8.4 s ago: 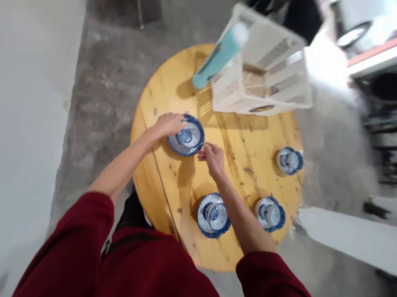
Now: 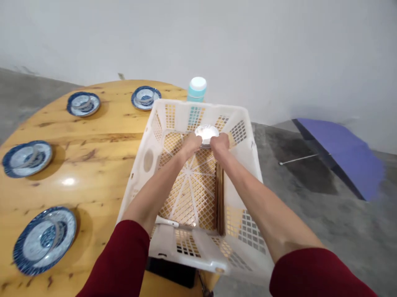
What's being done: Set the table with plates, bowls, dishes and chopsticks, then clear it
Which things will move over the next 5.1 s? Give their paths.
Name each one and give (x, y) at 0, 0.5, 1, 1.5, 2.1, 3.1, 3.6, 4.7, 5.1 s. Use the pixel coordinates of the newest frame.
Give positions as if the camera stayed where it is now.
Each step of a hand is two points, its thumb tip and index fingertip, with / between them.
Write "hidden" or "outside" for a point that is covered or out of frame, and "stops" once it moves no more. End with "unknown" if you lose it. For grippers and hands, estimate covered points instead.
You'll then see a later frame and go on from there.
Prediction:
small white dish: (207, 134) (159, 165) outside outside outside outside outside (83, 166) (85, 167)

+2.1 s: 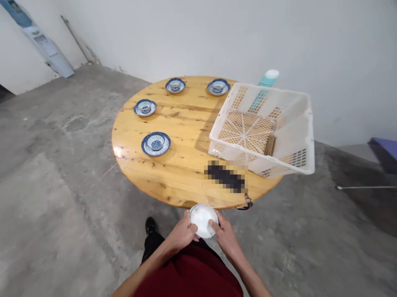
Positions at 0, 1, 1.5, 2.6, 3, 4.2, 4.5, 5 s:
small white dish: (203, 221) (122, 180) (142, 138) (174, 112) (175, 113) (175, 160) stops
left hand: (196, 229)/(195, 219) (117, 179)/(124, 178) (135, 134)/(142, 136) (172, 114)/(177, 113) (173, 112)/(176, 113) unknown
right hand: (209, 221)/(204, 211) (129, 183)/(132, 177) (148, 141)/(151, 137) unknown

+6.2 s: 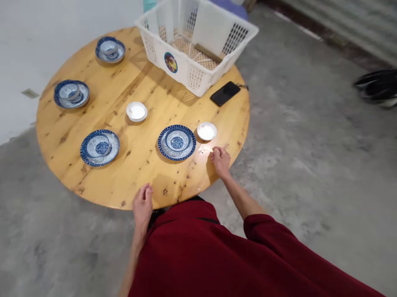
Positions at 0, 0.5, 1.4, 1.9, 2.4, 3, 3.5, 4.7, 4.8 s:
small white dish: (136, 111) (136, 111) (136, 111) (140, 114) (137, 132) (133, 157) (137, 160) stops
left hand: (149, 188)/(150, 185) (129, 199)/(134, 194) (126, 139)/(128, 135) unknown
right hand: (216, 149)/(213, 149) (178, 183)/(176, 180) (148, 113)/(152, 113) (148, 112)/(151, 116) unknown

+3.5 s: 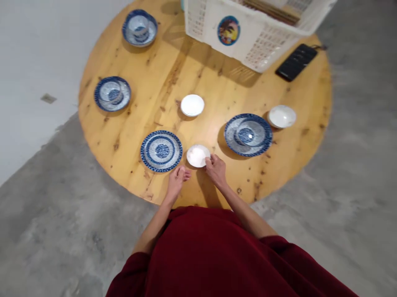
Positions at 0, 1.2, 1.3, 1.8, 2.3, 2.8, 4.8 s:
left hand: (185, 165)/(187, 169) (165, 164)/(168, 166) (165, 164)/(168, 166) (192, 161)/(192, 164) (192, 158)/(190, 161) (192, 157)/(190, 161) (185, 178)/(187, 181)
right hand: (206, 158)/(205, 160) (206, 156)/(205, 156) (206, 156)/(205, 156) (206, 154)/(205, 153) (204, 153)/(203, 150) (204, 153)/(202, 149) unknown

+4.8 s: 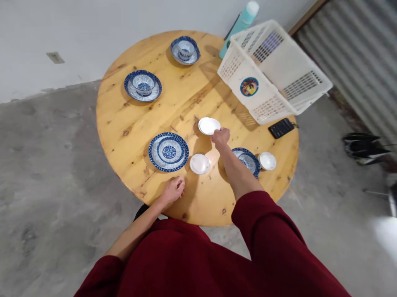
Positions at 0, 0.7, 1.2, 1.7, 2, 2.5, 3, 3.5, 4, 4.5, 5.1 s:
small white dish: hidden (208, 126) (197, 111) (202, 107) (196, 125) (111, 177) (87, 183) (109, 138) (126, 118) (128, 114) (132, 115)
left hand: (185, 184)/(185, 187) (184, 186)/(184, 189) (184, 186)/(184, 189) (185, 188)/(186, 190) (185, 188)/(184, 192) (114, 182)/(120, 184) (91, 183)/(98, 179) (109, 141)/(112, 142) (123, 110)/(125, 116) (132, 90)/(130, 96) (133, 93)/(130, 97)

